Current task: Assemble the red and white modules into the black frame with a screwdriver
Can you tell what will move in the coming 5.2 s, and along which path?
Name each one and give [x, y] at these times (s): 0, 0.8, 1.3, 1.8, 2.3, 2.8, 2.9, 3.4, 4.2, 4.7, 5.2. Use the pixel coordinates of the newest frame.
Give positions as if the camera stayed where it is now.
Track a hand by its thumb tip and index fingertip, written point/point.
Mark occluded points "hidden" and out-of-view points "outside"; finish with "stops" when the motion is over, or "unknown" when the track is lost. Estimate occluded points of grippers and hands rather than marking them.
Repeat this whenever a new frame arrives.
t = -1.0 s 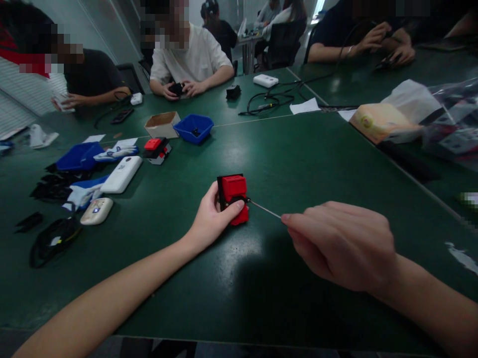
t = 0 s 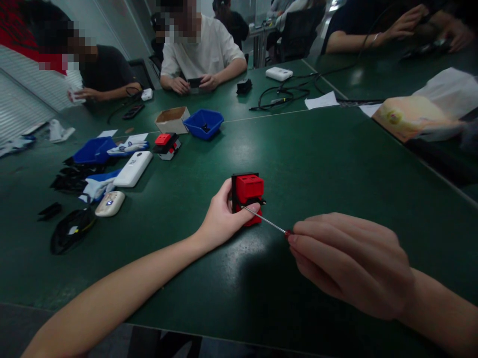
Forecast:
red module with black frame: [249, 197] [250, 198] [249, 197] [249, 198] [247, 196] [243, 194] [243, 194] [235, 193] [134, 173] [139, 174] [144, 174]
red-handled screwdriver: [288, 234] [285, 239] [285, 240] [285, 239] [283, 236] [279, 232] [279, 234] [283, 207] [278, 200] [280, 200] [292, 193]
left hand: [263, 206]/[251, 186] [264, 208]/[253, 185] [263, 206]/[252, 184] [263, 207]/[251, 186] [261, 206]/[250, 183] [257, 204]/[247, 184] [258, 205]/[247, 184] [248, 201]/[239, 185] [150, 187]/[133, 171] [168, 164]/[147, 149] [179, 143]/[163, 136]
right hand: [300, 248]/[287, 248] [295, 258]/[280, 251] [294, 255]/[280, 253] [295, 255]/[282, 257] [290, 255]/[275, 250] [286, 252]/[273, 246] [288, 253]/[273, 247] [292, 215]/[278, 204] [287, 204]/[274, 201] [287, 205]/[274, 200] [295, 196]/[285, 194]

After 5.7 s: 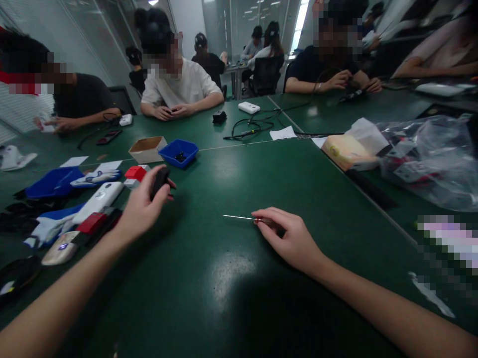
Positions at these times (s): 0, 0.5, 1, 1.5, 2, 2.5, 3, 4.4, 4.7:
red-handled screwdriver: [257, 220] [253, 272] [258, 273] [254, 262] [256, 252] [261, 239] [265, 228] [264, 240] [264, 241]
black plastic frame: [159, 183] [216, 243] [231, 255] [247, 243] stops
red and white module: [136, 177] [136, 177] [136, 177] [136, 177] [139, 179] [207, 207] [226, 234] [225, 245] [224, 245]
left hand: [170, 184]/[167, 169] [211, 234]/[219, 223] [217, 250]/[228, 243] [150, 189]/[132, 174] [145, 183]/[137, 184] [207, 217]/[206, 203] [225, 263]/[225, 211] [226, 260]/[229, 231] [226, 260]/[229, 231]
right hand: [261, 223]/[251, 219] [245, 274]/[236, 267] [253, 272]/[244, 271] [257, 262]/[238, 248] [247, 256]/[240, 251] [261, 242]/[253, 242] [263, 230]/[259, 233] [257, 242]/[261, 249] [258, 243]/[261, 249]

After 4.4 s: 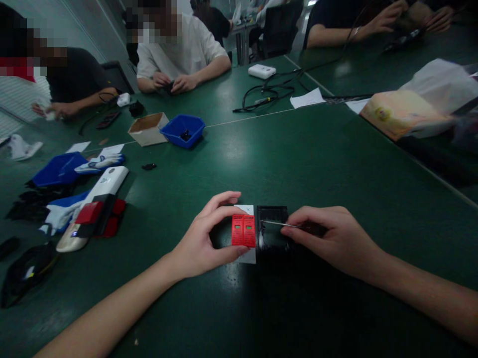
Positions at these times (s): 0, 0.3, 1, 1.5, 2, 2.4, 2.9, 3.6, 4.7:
red-handled screwdriver: [291, 226] [291, 227] [292, 225] [292, 225] [293, 226] [293, 225] [293, 225] [294, 225] [290, 209]
red and white module: [243, 232] [243, 232] [243, 229] [246, 230] [244, 233] [244, 234] [233, 235] stops
left hand: [245, 249]/[247, 216] [245, 249]/[247, 216] [245, 246]/[246, 214] [244, 248]/[243, 213] [246, 250]/[242, 218] [247, 254]/[244, 214] [250, 254]/[247, 216] [154, 163]/[146, 156] [227, 235]/[229, 205]
right hand: [283, 228]/[287, 235] [284, 229]/[288, 236] [284, 229]/[286, 235] [285, 228]/[284, 233] [284, 229]/[284, 234] [284, 228]/[283, 233] [286, 227]/[285, 232] [286, 226]/[283, 232] [286, 216]/[276, 206]

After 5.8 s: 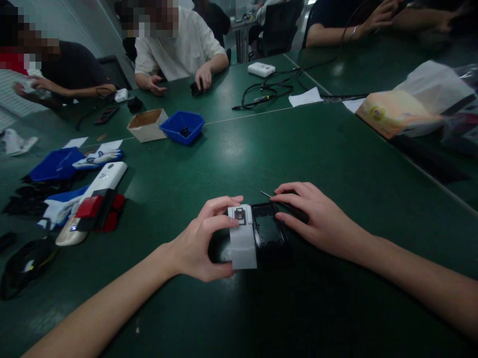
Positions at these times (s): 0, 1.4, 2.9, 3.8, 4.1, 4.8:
black plastic frame: [268, 229] hidden [278, 243] [269, 214] [274, 227] [269, 227]
red and white module: [242, 237] [267, 243] [256, 245] [259, 242] [265, 240] [258, 224]
left hand: [236, 265]/[243, 225] [267, 287]/[258, 229] [254, 291]/[243, 229] [255, 280]/[251, 231] [259, 278]/[260, 236] [260, 257]/[256, 203]
right hand: [280, 212]/[270, 203] [284, 216]/[268, 215] [277, 249]/[269, 247] [273, 230]/[268, 232] [274, 233]/[266, 226] [276, 232]/[264, 225]

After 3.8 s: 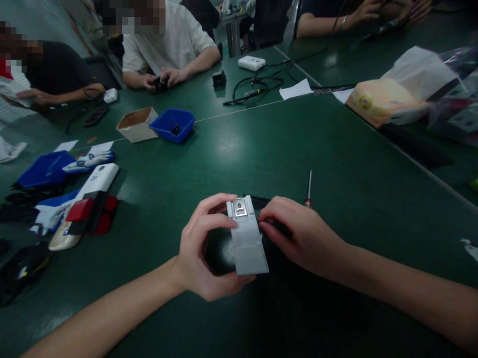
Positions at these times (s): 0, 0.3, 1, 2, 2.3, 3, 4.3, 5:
black plastic frame: [260, 209] [265, 221] [260, 221] [260, 222] [262, 225] [264, 229] [259, 244] [248, 212]
red and white module: [247, 236] [253, 234] [247, 219] [247, 222] [248, 223] [251, 227] [252, 241] [240, 212]
left hand: [245, 273]/[238, 225] [249, 271]/[247, 230] [251, 250]/[244, 198] [250, 256]/[235, 185] [249, 260]/[233, 190] [251, 265]/[242, 201] [250, 269]/[245, 201] [246, 246]/[221, 182]
right hand: [263, 224]/[259, 226] [265, 227]/[257, 220] [266, 226]/[254, 220] [263, 250]/[251, 192] [264, 253]/[252, 194] [267, 250]/[252, 200] [268, 287]/[262, 201] [258, 243]/[257, 186]

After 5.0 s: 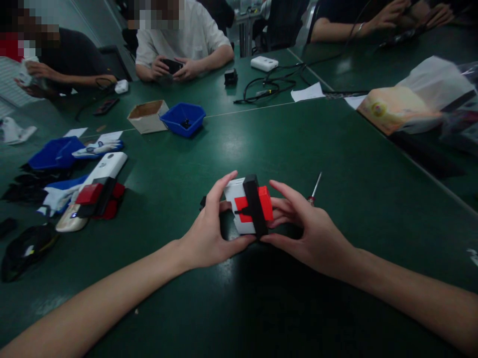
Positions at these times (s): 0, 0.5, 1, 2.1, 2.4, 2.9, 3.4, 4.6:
black plastic frame: [255, 207] [246, 202] [245, 202] [253, 216] [255, 217] [257, 218] [255, 222] [255, 200]
red and white module: [248, 206] [251, 201] [248, 203] [252, 208] [254, 207] [257, 206] [254, 208] [255, 218]
left hand: [251, 240]/[233, 174] [254, 236]/[233, 171] [234, 208]/[236, 174] [246, 227]/[244, 193] [244, 225]/[248, 196] [237, 221]/[246, 200] [241, 228]/[242, 204] [254, 243]/[253, 194]
right hand: [263, 238]/[265, 182] [269, 226]/[265, 190] [268, 229]/[258, 197] [276, 214]/[265, 192] [278, 213]/[267, 189] [275, 217]/[265, 188] [271, 223]/[263, 192] [280, 223]/[268, 212]

